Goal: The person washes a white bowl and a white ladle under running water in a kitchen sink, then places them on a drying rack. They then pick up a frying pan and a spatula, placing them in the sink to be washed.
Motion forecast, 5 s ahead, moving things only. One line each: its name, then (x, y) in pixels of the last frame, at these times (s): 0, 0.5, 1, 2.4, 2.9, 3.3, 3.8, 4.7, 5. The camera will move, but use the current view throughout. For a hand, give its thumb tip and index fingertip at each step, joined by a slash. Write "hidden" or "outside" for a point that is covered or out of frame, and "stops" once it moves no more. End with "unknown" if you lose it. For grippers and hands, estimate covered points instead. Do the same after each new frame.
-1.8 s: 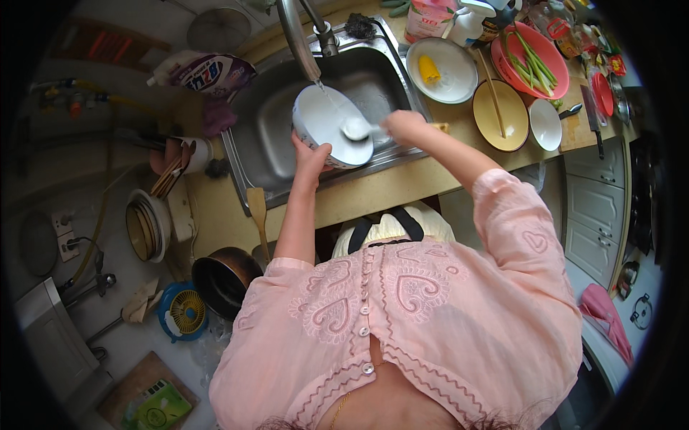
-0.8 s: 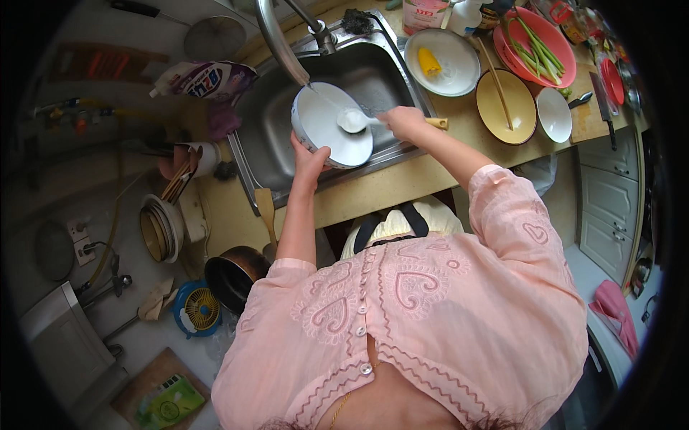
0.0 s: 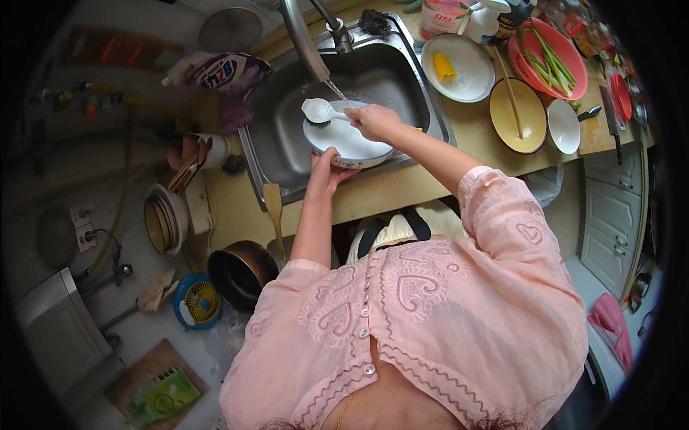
large white bowl with blue pattern: (347, 135) (353, 129) (348, 130) (371, 102) (355, 116) (335, 114) (360, 110) (352, 99) (340, 107)
white dish brush with wooden handle: (353, 117) (385, 135) (376, 148) (467, 156) (438, 143) stops
left hand: (337, 152)/(332, 139) (345, 145)/(332, 133) (341, 148)/(324, 137) (353, 95)/(343, 80) (338, 109)/(324, 90) (339, 133)/(318, 109) (365, 94)/(364, 75) (330, 105)/(330, 101) (332, 98)/(329, 97)
right hand: (360, 122)/(357, 118) (391, 143)/(385, 137) (381, 148)/(375, 142) (461, 163)/(467, 155) (340, 88)/(337, 90) (337, 89)/(339, 97) (356, 106)/(352, 102) (350, 98)/(347, 95) (340, 123)/(339, 120)

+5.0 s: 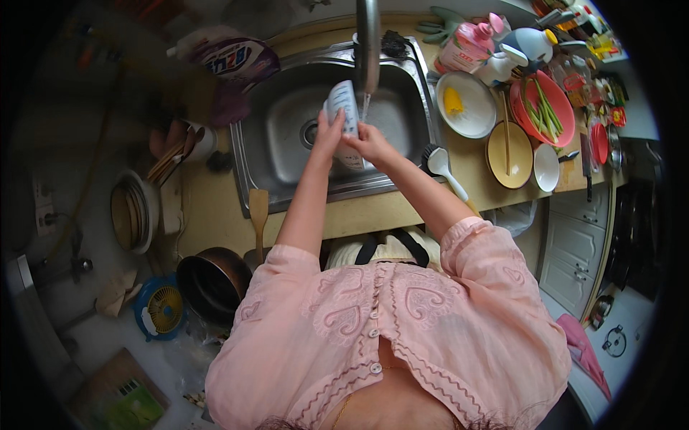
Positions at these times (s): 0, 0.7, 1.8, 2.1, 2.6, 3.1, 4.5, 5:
large white bowl with blue pattern: (346, 120) (373, 146) (354, 137) (373, 127) (388, 128) (374, 130) (369, 152) (362, 140)
left hand: (341, 109)/(334, 108) (353, 167)/(354, 157) (332, 172)/(342, 161) (348, 152)/(341, 142) (372, 133)/(366, 109) (342, 127)/(325, 105) (346, 174)/(358, 166) (345, 170)/(339, 152)
right hand: (343, 137)/(341, 133) (343, 126)/(343, 125) (397, 124)/(399, 121) (407, 141)/(409, 118) (414, 150)/(425, 124) (407, 148)/(408, 130) (347, 132)/(352, 134) (354, 173)/(357, 179)

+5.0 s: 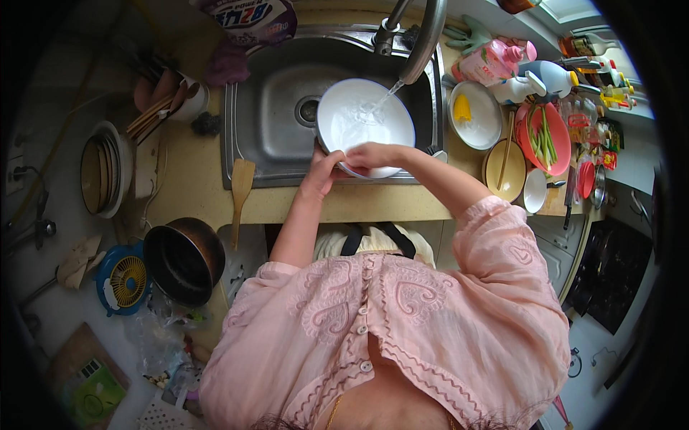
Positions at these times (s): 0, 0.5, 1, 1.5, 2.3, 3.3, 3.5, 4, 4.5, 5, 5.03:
large white bowl with blue pattern: (365, 127) (365, 140) (355, 133) (370, 112) (353, 124) (322, 116) (320, 106) (295, 127) (245, 159) (250, 167) (253, 166)
left hand: (342, 155)/(337, 135) (344, 161)/(338, 143) (332, 159)/(339, 149) (343, 141)/(344, 130) (328, 158)/(333, 150) (328, 158)/(337, 151) (331, 148)/(343, 139) unknown
right hand: (349, 159)/(351, 166) (338, 117)/(338, 115) (396, 121)/(398, 114) (413, 133)/(411, 107) (393, 124)/(390, 124) (383, 38)/(387, 39) (366, 91)/(367, 90) (317, 179)/(282, 141) (286, 196)/(230, 179) (276, 205)/(226, 194) (276, 205)/(227, 194)

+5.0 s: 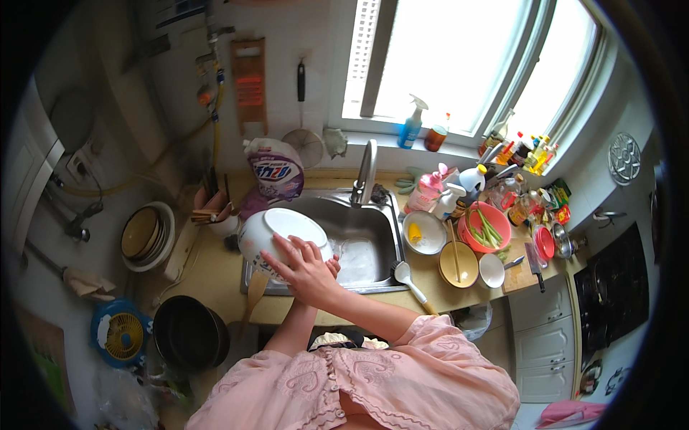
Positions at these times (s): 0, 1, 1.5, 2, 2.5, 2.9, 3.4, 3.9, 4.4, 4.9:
large white bowl with blue pattern: (283, 241) (298, 241) (278, 255) (282, 231) (272, 223) (232, 235) (223, 248) (195, 241) (161, 204) (143, 223)
stack of yellow bowls with dark rims: (142, 234) (142, 234) (142, 234) (142, 234) (142, 234) (146, 232) (149, 227) (149, 226) (125, 247) (117, 272)
right hand: (290, 274)/(266, 251) (306, 274)/(279, 252) (310, 278)/(275, 255) (308, 259)/(314, 215) (318, 238)/(312, 233) (285, 240)/(278, 234) (271, 253)/(262, 240) (240, 237)/(235, 227) (203, 192)/(204, 191) (157, 214)/(164, 210)

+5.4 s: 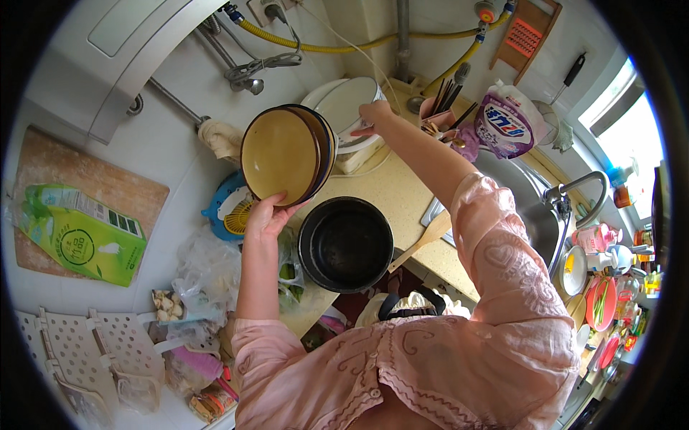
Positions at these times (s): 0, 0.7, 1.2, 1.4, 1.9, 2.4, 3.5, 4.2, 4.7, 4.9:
large white bowl with blue pattern: (348, 112) (356, 112) (359, 133) stops
stack of yellow bowls with dark rims: (285, 156) (302, 138) (332, 99) (333, 100) (331, 102) (318, 106) (338, 105) stops
left hand: (285, 191)/(285, 176) (298, 171)/(301, 162) (321, 124)/(326, 122) (323, 124)/(326, 120) (316, 122)/(319, 121) (295, 120)/(292, 117) (494, 239)/(501, 221) (540, 402)/(545, 399) (557, 424)/(559, 422) outside/(561, 428)
right hand: (357, 109)/(362, 109) (366, 119)/(370, 129) (366, 84)/(374, 85) (359, 88)/(372, 86) (358, 100)/(370, 96) (342, 110)/(352, 109) (535, 268)/(535, 263) (526, 421)/(528, 416) outside outside

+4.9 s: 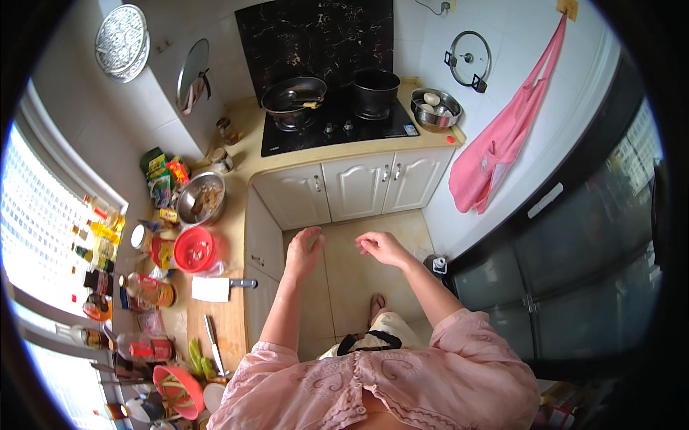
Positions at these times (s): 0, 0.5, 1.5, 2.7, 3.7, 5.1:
black frying pan: (294, 97) (294, 97) (292, 91) (232, 303) outside outside
slotted metal spatula with yellow handle: (300, 103) (300, 103) (295, 96) (259, 302) outside outside
metal ladle: (303, 97) (303, 97) (300, 87) (255, 276) outside outside
left hand: (320, 237)/(317, 229) (301, 158)/(294, 153) (314, 123)/(310, 130) (345, 278)/(344, 291) outside outside
right hand: (362, 241)/(357, 239) (331, 148)/(329, 150) (301, 129)/(300, 134) (332, 309)/(325, 319) outside outside

